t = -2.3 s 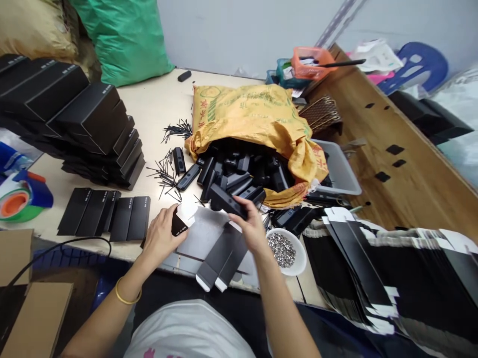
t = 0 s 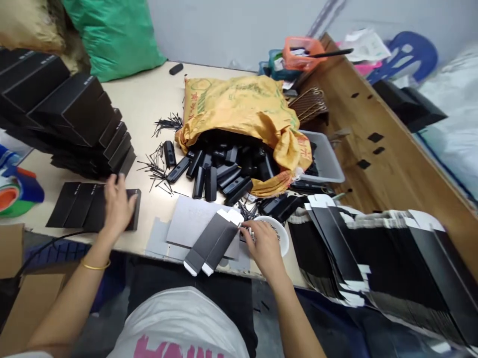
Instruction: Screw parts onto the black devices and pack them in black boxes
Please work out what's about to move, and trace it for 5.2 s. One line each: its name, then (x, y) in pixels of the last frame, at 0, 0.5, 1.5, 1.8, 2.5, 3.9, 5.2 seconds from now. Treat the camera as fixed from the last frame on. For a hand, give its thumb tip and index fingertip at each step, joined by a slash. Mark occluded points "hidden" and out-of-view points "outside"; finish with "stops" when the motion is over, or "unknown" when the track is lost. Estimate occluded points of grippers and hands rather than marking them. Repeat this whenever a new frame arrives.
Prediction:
black carton box: (207, 242) (207, 242) (207, 242) (207, 242) (207, 242) (220, 201) (211, 253)
black plastic device: (199, 182) (199, 175) (218, 210) (211, 205) (205, 205) hidden (199, 189)
left hand: (137, 191)/(125, 175) (203, 182)/(198, 168) (210, 196)/(218, 198) (204, 197)/(212, 196) (197, 199)/(199, 193) (216, 202)/(215, 192) (220, 224)/(215, 205)
right hand: (239, 225)/(236, 224) (231, 222)/(230, 223) (258, 228)/(259, 228) (239, 222)/(237, 218) (230, 220)/(230, 222) (212, 212)/(216, 197) (222, 213)/(220, 209)

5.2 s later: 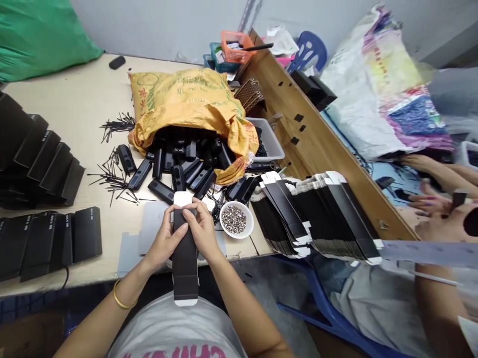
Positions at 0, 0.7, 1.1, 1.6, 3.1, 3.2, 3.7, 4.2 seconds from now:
black carton box: (184, 251) (174, 253) (127, 211) (122, 214) (160, 213) (144, 208) (88, 227) (88, 227)
black plastic device: (162, 191) (162, 191) (157, 188) (118, 211) hidden hidden hidden hidden
black plastic device: (140, 174) (140, 174) (140, 174) (140, 174) (140, 174) (140, 174) (145, 166) (160, 206)
left hand: (185, 222)/(179, 203) (173, 227)/(163, 200) (137, 218)/(118, 200) (129, 222)/(119, 200) (171, 216)/(153, 191) (147, 215)/(132, 196) (148, 177)/(142, 161) (160, 204)/(160, 195)
right hand: (185, 210)/(184, 207) (188, 207)/(187, 208) (167, 196)/(164, 188) (138, 190)/(139, 194) (159, 220)/(152, 206) (174, 214)/(170, 197) (227, 214)/(227, 216) (211, 210)/(211, 207)

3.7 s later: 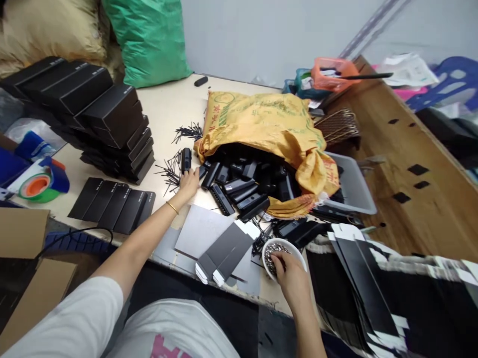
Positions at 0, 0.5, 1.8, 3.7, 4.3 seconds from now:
black carton box: (220, 251) (220, 251) (220, 251) (210, 261) (203, 263)
black plastic device: (199, 174) (207, 215) (181, 224) (201, 192) (201, 192)
left hand: (200, 185)/(199, 169) (208, 214)/(209, 205) (200, 223)/(197, 211) unknown
right hand: (272, 254)/(270, 256) (258, 242)/(257, 238) (237, 239)/(241, 232) (228, 221)/(227, 218) (224, 220)/(222, 222)

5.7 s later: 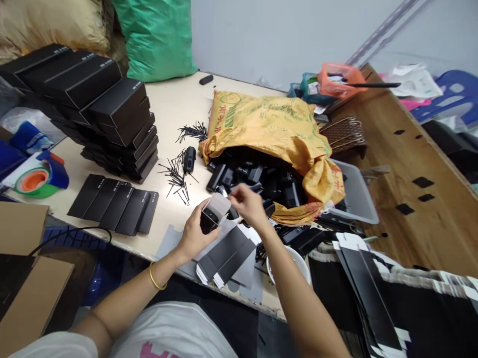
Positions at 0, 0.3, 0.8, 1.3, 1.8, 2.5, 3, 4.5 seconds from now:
black carton box: (212, 216) (220, 220) (218, 226) (215, 224) (219, 221) (226, 233) (219, 220) (150, 212)
black plastic device: (216, 176) (216, 176) (216, 176) (216, 176) (216, 176) (216, 176) (216, 176) (220, 214)
left hand: (219, 226)/(210, 198) (223, 228)/(217, 200) (227, 237)/(216, 206) (229, 236)/(217, 208) (233, 237)/(220, 204) (232, 241)/(226, 219) (223, 225)/(215, 205) (225, 208)/(224, 204)
right hand: (228, 197)/(227, 195) (234, 215)/(233, 210) (223, 221)/(222, 216) (221, 225)/(218, 221) (227, 224)/(223, 216) (227, 223)/(227, 218) (225, 226)/(223, 211) (285, 266)/(281, 267)

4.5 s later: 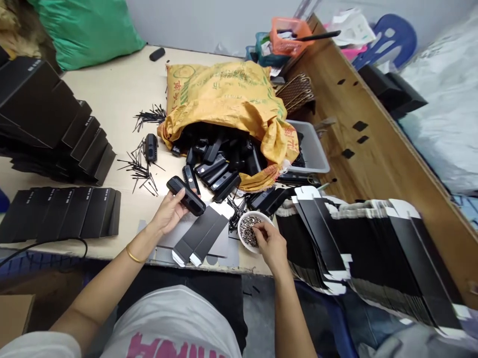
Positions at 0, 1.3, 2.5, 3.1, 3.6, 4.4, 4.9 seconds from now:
black carton box: (196, 234) (196, 234) (193, 253) (194, 248) (195, 234) (148, 203) (160, 192)
black plastic device: (186, 196) (182, 205) (166, 176) (166, 176) (166, 176) (144, 198) hidden
left hand: (187, 189)/(187, 185) (177, 196)/(183, 197) (199, 221)/(213, 225) (199, 217)/(189, 200) (188, 222)/(185, 195) (152, 209)/(143, 191) (166, 199)/(151, 177)
right hand: (254, 227)/(252, 229) (206, 216)/(203, 217) (217, 208)/(222, 212) (207, 206)/(207, 202) (210, 201)/(207, 201) (155, 176)/(154, 179) unknown

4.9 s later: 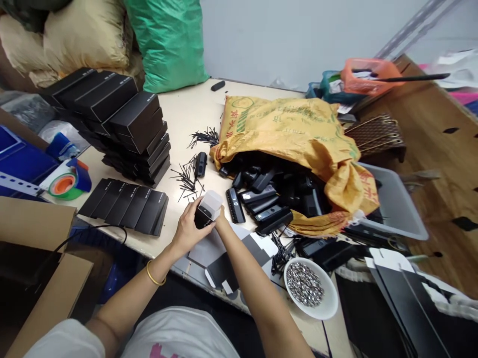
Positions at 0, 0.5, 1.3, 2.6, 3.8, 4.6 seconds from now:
black carton box: (161, 215) (161, 215) (161, 215) (161, 215) (162, 209) (160, 204)
black carton box: (206, 212) (196, 212) (226, 221) (226, 229) (99, 183) (104, 185)
left hand: (212, 221)/(204, 196) (202, 220)/(193, 196) (232, 237)/(225, 206) (237, 242)/(228, 207) (103, 184)/(95, 182) (105, 181)/(97, 184)

